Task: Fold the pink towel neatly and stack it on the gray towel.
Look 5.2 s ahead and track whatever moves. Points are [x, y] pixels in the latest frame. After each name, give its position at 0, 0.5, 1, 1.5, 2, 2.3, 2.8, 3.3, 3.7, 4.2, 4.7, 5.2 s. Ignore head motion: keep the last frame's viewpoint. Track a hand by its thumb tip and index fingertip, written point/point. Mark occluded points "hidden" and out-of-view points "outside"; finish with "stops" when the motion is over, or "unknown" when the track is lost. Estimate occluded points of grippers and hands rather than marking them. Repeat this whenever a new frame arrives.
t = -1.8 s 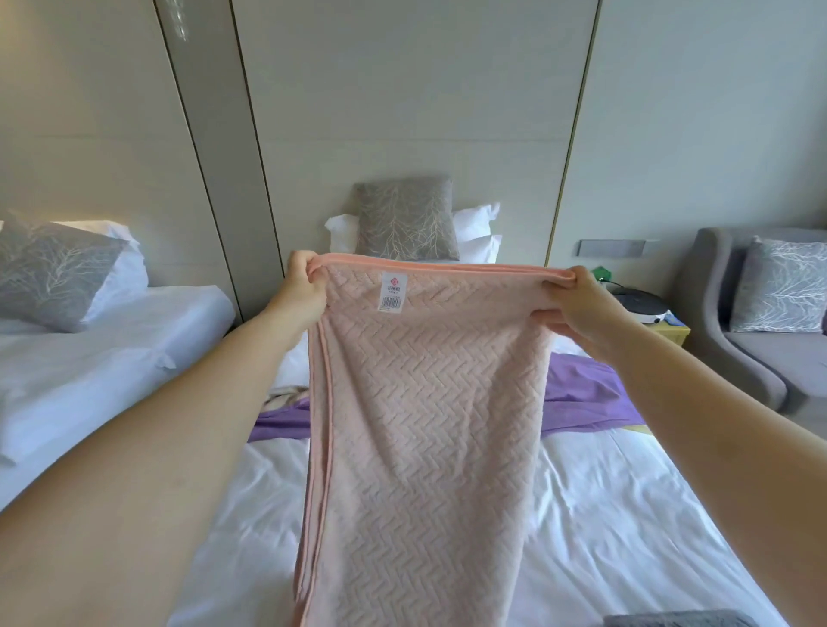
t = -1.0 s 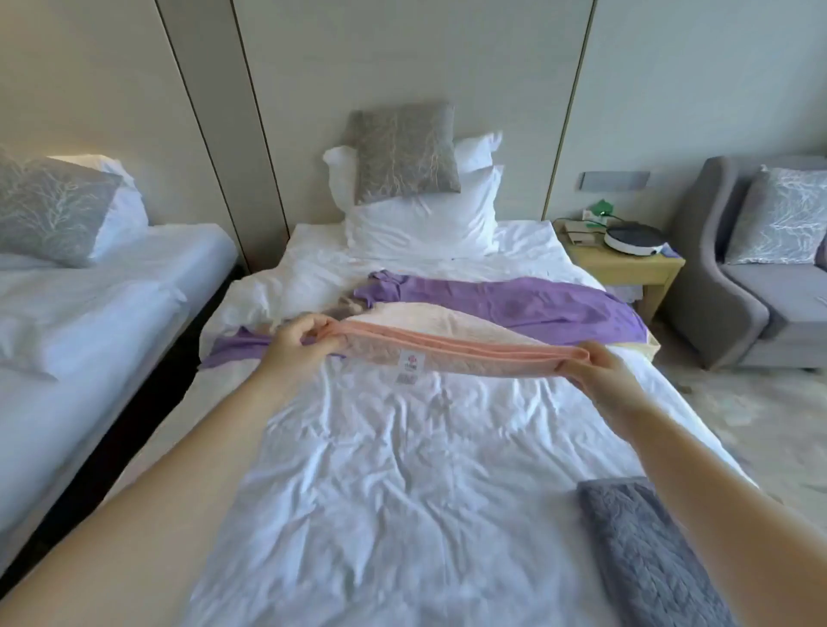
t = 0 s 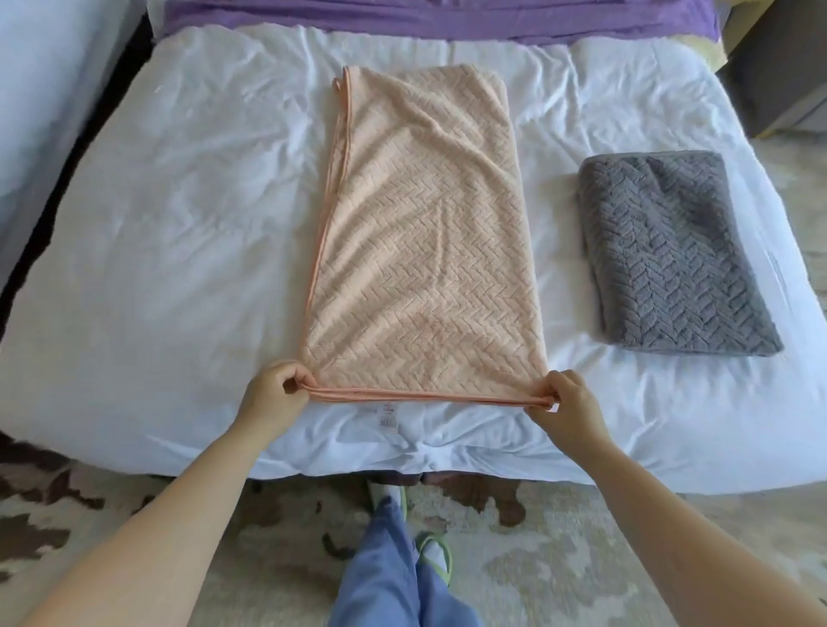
pink towel: [424, 233] [424, 238] [422, 247] [421, 247] [428, 249] [428, 250] [425, 257] [422, 248] [427, 241] [426, 215] [428, 193] [426, 189]
left hand: [295, 398]/[315, 391] [315, 372]/[299, 377] [313, 343]/[309, 348] [310, 347]/[303, 351] [313, 375]/[308, 378] [326, 376]/[321, 380] [313, 387]/[315, 402] [332, 312]/[322, 332] [339, 207]/[335, 226] [361, 140]/[332, 120] [363, 70]/[355, 78] [350, 99]/[360, 96]
right hand: [534, 413]/[536, 404] [531, 405]/[534, 395] [539, 409]/[535, 405] [533, 396]/[538, 391] [559, 405]/[563, 409] [546, 411]/[548, 399] [538, 428]/[543, 422] [484, 325]/[499, 291] [468, 238]/[480, 214] [468, 150]/[480, 130] [478, 87]/[475, 79] [490, 115]/[491, 106]

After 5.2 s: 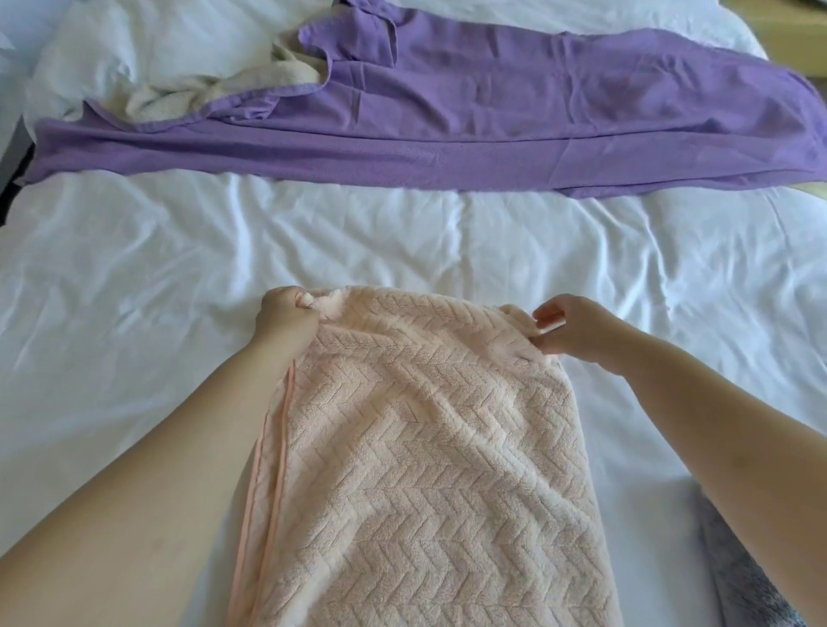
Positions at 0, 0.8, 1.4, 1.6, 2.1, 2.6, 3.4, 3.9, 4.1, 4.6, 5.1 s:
pink towel: [426, 498] [428, 475] [424, 458] [425, 458] [433, 442] [435, 453] [426, 549] outside outside outside outside
left hand: [302, 317]/[319, 306] [306, 302]/[299, 310] [296, 284]/[294, 279] [299, 288]/[298, 281] [311, 255]/[303, 249] [338, 310]/[302, 341] [284, 518]/[264, 568] outside outside outside outside
right hand: [533, 348]/[531, 323] [541, 262]/[546, 265] [552, 275]/[541, 271] [544, 297]/[544, 290] [556, 267]/[570, 251] [506, 324]/[508, 291] [490, 582]/[500, 513] outside outside outside outside

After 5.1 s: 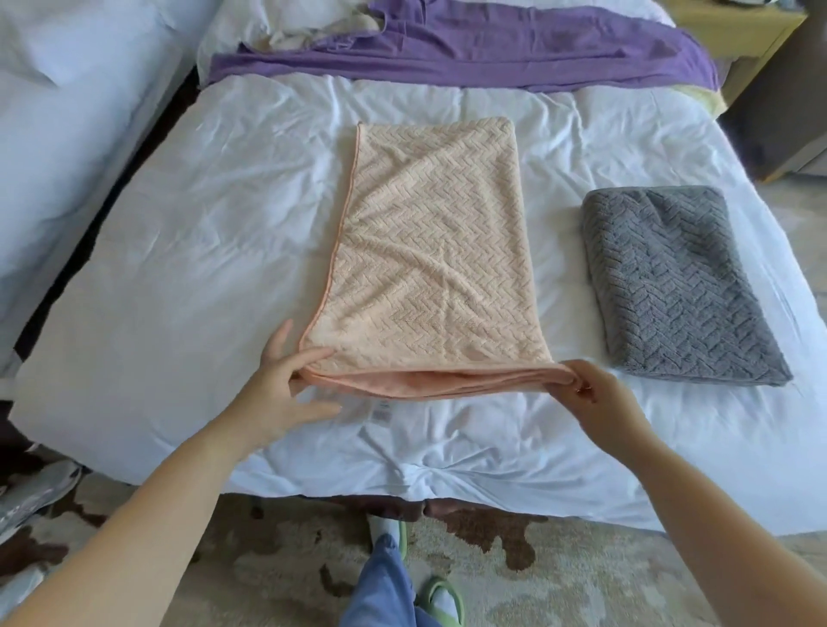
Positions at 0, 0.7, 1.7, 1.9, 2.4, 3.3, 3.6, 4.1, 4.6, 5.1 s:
pink towel: [434, 256] [437, 209] [432, 201] [435, 209] [434, 210] [436, 163] [438, 165] [439, 170] [440, 163] [439, 170]
left hand: [337, 411]/[341, 358] [350, 177]/[349, 195] [329, 244]/[336, 259] [338, 254]/[329, 264] [350, 302]/[366, 251] [366, 109]/[365, 142] [356, 127]/[357, 137] [364, 152]/[345, 166] [348, 158]/[354, 176] [367, 112]/[357, 134]
right hand: [547, 386]/[548, 379] [541, 183]/[536, 198] [535, 249]/[536, 261] [529, 262]/[537, 269] [518, 304]/[511, 264] [521, 119]/[516, 150] [514, 142]/[516, 143] [522, 155]/[519, 177] [527, 160]/[527, 178] [512, 122]/[524, 141]

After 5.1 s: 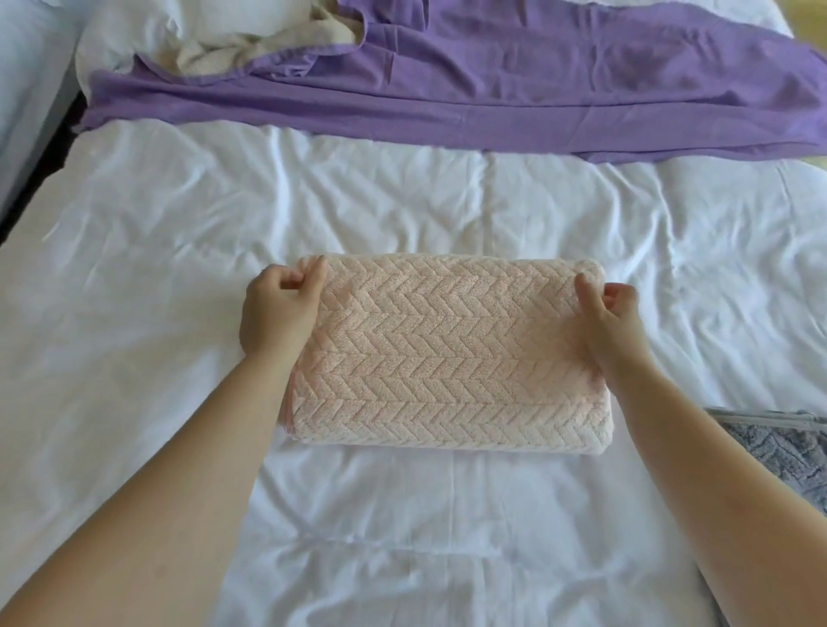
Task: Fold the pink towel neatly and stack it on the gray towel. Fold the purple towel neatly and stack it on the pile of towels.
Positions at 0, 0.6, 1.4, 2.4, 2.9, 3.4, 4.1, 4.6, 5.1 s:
pink towel: [450, 353] [446, 343] [449, 354] outside outside outside outside stops
left hand: [322, 256]/[308, 279] [309, 243]/[289, 245] [342, 306]/[336, 340] outside outside/[769, 467] outside outside outside outside
right hand: [580, 274]/[591, 287] [573, 245]/[598, 240] [552, 309]/[566, 319] outside outside outside outside outside outside

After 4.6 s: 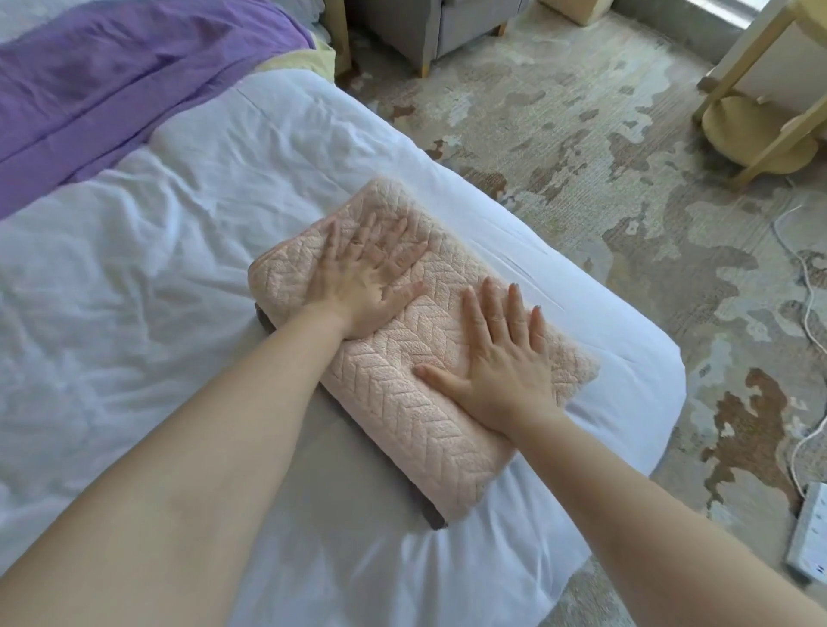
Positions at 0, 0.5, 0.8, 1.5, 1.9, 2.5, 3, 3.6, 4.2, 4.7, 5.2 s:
purple towel: [103, 80] [103, 80] [103, 80] [103, 80] outside outside hidden hidden hidden hidden hidden
left hand: [422, 282]/[423, 231] [414, 274]/[417, 227] [140, 269]/[129, 245] outside outside outside unknown
right hand: [419, 364]/[471, 282] [419, 356]/[467, 279] [325, 293]/[334, 250] [28, 307]/[19, 279] [3, 222]/outside outside/[8, 308] unknown

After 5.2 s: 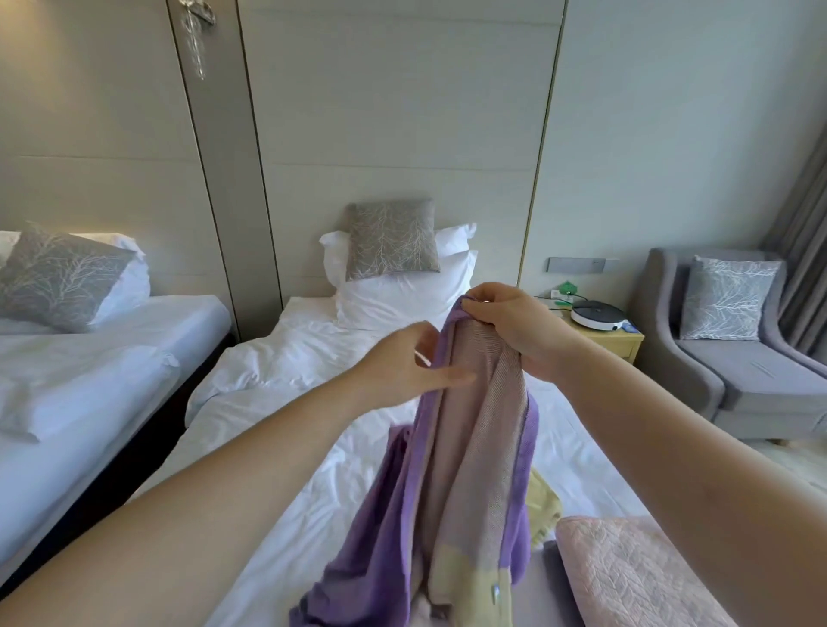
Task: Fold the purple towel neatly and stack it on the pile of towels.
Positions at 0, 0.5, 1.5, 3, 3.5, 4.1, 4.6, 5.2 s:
purple towel: [439, 498] [452, 489] [479, 486] [480, 479] [481, 513] [482, 495] [459, 465] [481, 605]
left hand: [471, 370]/[444, 359] [421, 311]/[426, 311] [450, 229]/[485, 214] [497, 224]/[521, 215] [390, 321]/[364, 282] [471, 280]/[472, 293] [347, 267]/[339, 283] [504, 400]/[515, 405]
right hand: [455, 301]/[455, 308] [492, 335]/[497, 331] [496, 384]/[476, 380] [505, 430]/[497, 408] [531, 330]/[519, 355] [546, 459]/[547, 441] [590, 379]/[604, 384] [507, 411]/[505, 412]

